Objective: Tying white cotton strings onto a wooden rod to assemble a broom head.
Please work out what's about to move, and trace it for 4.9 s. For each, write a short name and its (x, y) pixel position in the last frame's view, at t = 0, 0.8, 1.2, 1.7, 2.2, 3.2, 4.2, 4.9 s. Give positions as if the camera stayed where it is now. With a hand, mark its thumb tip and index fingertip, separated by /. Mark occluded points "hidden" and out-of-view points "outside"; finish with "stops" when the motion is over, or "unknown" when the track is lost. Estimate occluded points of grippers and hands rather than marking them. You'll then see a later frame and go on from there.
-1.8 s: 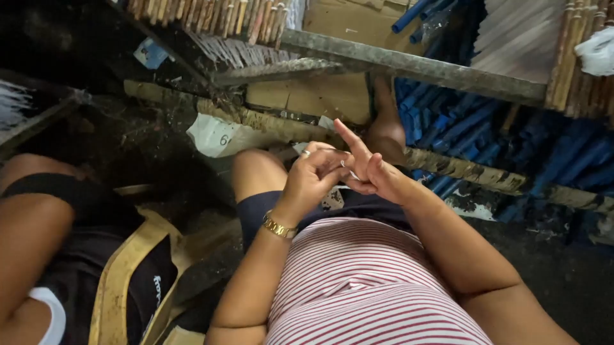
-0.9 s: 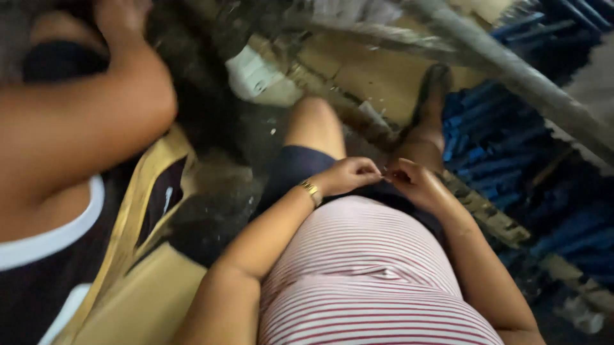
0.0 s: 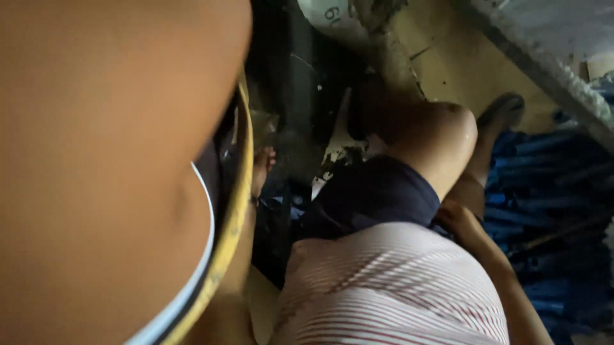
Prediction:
short white cotton string: hidden (511, 219) (582, 275) (603, 319) (587, 309) (585, 295) (585, 293) (573, 289)
left hand: (267, 148)/(273, 150) (423, 181)/(425, 178) (580, 284)/(596, 267) outside outside (603, 293)/(589, 290) (604, 312)/(598, 296) (575, 297)/(556, 290)
right hand: (421, 213)/(421, 209) (537, 228)/(535, 230) (590, 287)/(595, 283) (609, 322)/(602, 306) (587, 299)/(582, 297) (601, 298)/(586, 284) (579, 288)/(567, 287) (595, 290)/(578, 285)

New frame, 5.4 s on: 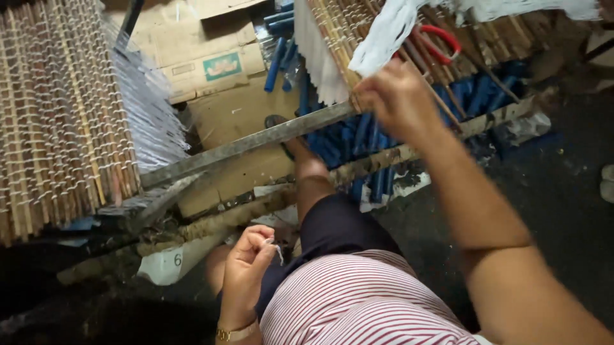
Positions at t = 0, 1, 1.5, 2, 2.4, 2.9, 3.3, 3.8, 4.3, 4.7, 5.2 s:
short white cotton string: (275, 247) (233, 241) (275, 194) (213, 216) (156, 235) (75, 264) (93, 255) (102, 270) (112, 261) (87, 272) hidden
bundle of white cotton strings: (386, 34) (421, 5) (293, 230) (253, 230) (169, 246) (157, 254) (160, 247) (160, 240) (183, 226) (173, 239) (199, 241)
long wooden rod: (408, 62) (408, 62) (408, 62) (391, 21) (323, 140) (298, 184) (305, 183) (312, 183) (316, 179) (303, 174) (309, 174)
left hand: (272, 245)/(264, 254) (229, 245)/(245, 249) (279, 209)/(286, 193) (213, 207)/(225, 195) (112, 246)/(117, 232) (83, 266)/(99, 249) (101, 265)/(110, 246) (125, 263)/(111, 256) (146, 243)/(118, 241) (108, 271)/(100, 254) (147, 252)/(113, 238)
right hand: (365, 94)/(360, 89) (441, 21)/(437, 0) (309, 199)/(302, 185) (445, 100)/(447, 85) (428, 137)/(428, 137) (396, 159)/(395, 157) (399, 159)/(399, 160) (391, 167)/(391, 173) (388, 164)/(389, 172) (377, 164)/(379, 165) (390, 154)/(391, 160)

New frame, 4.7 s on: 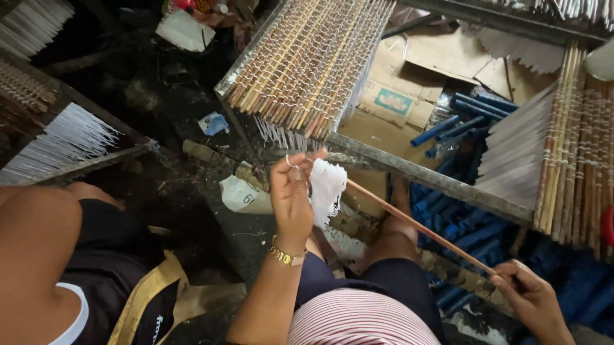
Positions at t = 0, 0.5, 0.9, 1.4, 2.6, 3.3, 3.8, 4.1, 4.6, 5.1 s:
bundle of white cotton strings: (327, 189) (339, 205) (372, 214) (433, 259) (423, 241) (409, 239) stops
long wooden rod: (422, 228) (430, 232) (398, 218) (481, 258) (391, 213) (395, 220) (397, 218) (388, 219) (408, 221) (395, 211)
left hand: (301, 173)/(304, 159) (324, 183)/(321, 157) (406, 226)/(419, 218) (346, 202)/(355, 199) (402, 246)/(397, 247) (369, 219)/(379, 223) (387, 231)/(391, 236) (396, 232)/(397, 234) (386, 228)/(388, 214) (349, 196)/(364, 196)
right hand: (493, 278)/(494, 280) (518, 281)/(512, 287) (432, 250)/(432, 247) (431, 251)/(434, 238) (421, 235)/(426, 228) (430, 228)/(425, 226) (423, 231)/(423, 224) (409, 235)/(424, 234) (419, 229)/(436, 230) (419, 227)/(420, 219)

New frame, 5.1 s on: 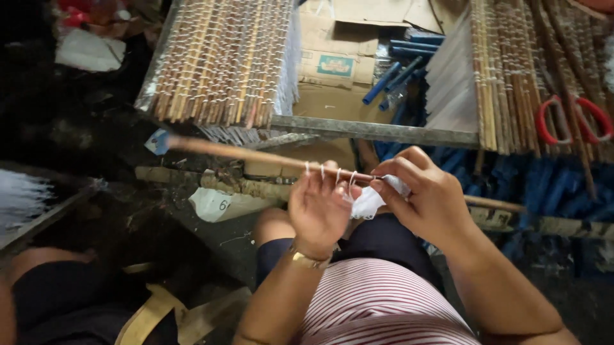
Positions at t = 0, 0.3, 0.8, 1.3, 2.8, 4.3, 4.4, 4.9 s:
bundle of white cotton strings: (372, 198) (369, 199) (399, 185) (409, 178) (389, 197) (380, 199) (377, 198) (372, 199)
long wooden rod: (345, 174) (390, 170) (400, 163) (398, 143) (309, 171) (299, 176) (299, 173) (294, 174)
left hand: (306, 173)/(320, 168) (253, 168)/(264, 174) (266, 166)/(276, 179) (252, 162)/(271, 179) (365, 194)/(375, 191) (371, 189)/(362, 191) (360, 185)/(353, 190) (356, 185)/(350, 182)
right hand: (376, 182)/(375, 174) (399, 177)/(405, 169) (412, 168)/(417, 162) (428, 149)/(438, 141) (404, 184)/(392, 178) (383, 186)/(392, 184) stops

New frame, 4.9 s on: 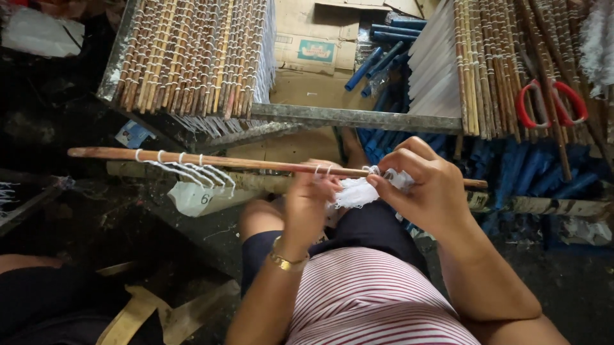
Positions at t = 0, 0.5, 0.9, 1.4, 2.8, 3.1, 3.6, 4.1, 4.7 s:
bundle of white cotton strings: (363, 191) (365, 191) (366, 188) (362, 184) (349, 194) (368, 188) (425, 158) (443, 146) (446, 158)
long wooden rod: (280, 167) (272, 168) (268, 167) (300, 157) (279, 170) (319, 166) (346, 101) (368, 105) (379, 111)
left hand: (345, 176)/(339, 174) (363, 185)/(352, 186) (351, 187)/(344, 176) (311, 177)/(316, 175) (238, 181)/(252, 185) (232, 182)/(246, 191) (245, 184)/(264, 199) (271, 186)/(277, 191) (249, 159)/(235, 129)
right hand: (373, 176)/(381, 173) (367, 176)/(376, 174) (365, 174)/(372, 170) (383, 165)/(378, 154) (366, 177)/(364, 169) (385, 168)/(389, 162) (462, 119)/(467, 108) (472, 119)/(476, 111) (479, 128)/(480, 130)

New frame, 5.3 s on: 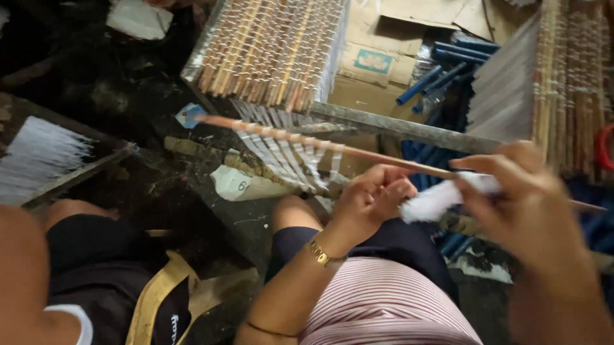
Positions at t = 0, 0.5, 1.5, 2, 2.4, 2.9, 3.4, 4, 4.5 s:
bundle of white cotton strings: (443, 196) (405, 188) (401, 192) (407, 188) (412, 188) (401, 185) (397, 194) (402, 188) (395, 193)
long wooden rod: (393, 161) (305, 154) (291, 146) (289, 144) (288, 147) (287, 137) (284, 144) (280, 149) (292, 150)
left hand: (406, 185)/(413, 170) (397, 186)/(399, 178) (366, 176)/(369, 166) (389, 183)/(386, 188) (396, 186)/(402, 182) (395, 195)/(392, 183) (369, 180)/(381, 183) (384, 182)/(392, 192) (349, 182)/(356, 171)
right hand: (458, 186)/(457, 165) (434, 171)/(419, 165) (412, 176)/(412, 171) (415, 175)/(413, 168) (409, 179)/(413, 172) (422, 171)/(416, 164) (400, 179)/(427, 175) (391, 182)/(420, 174) (407, 176)/(435, 169)

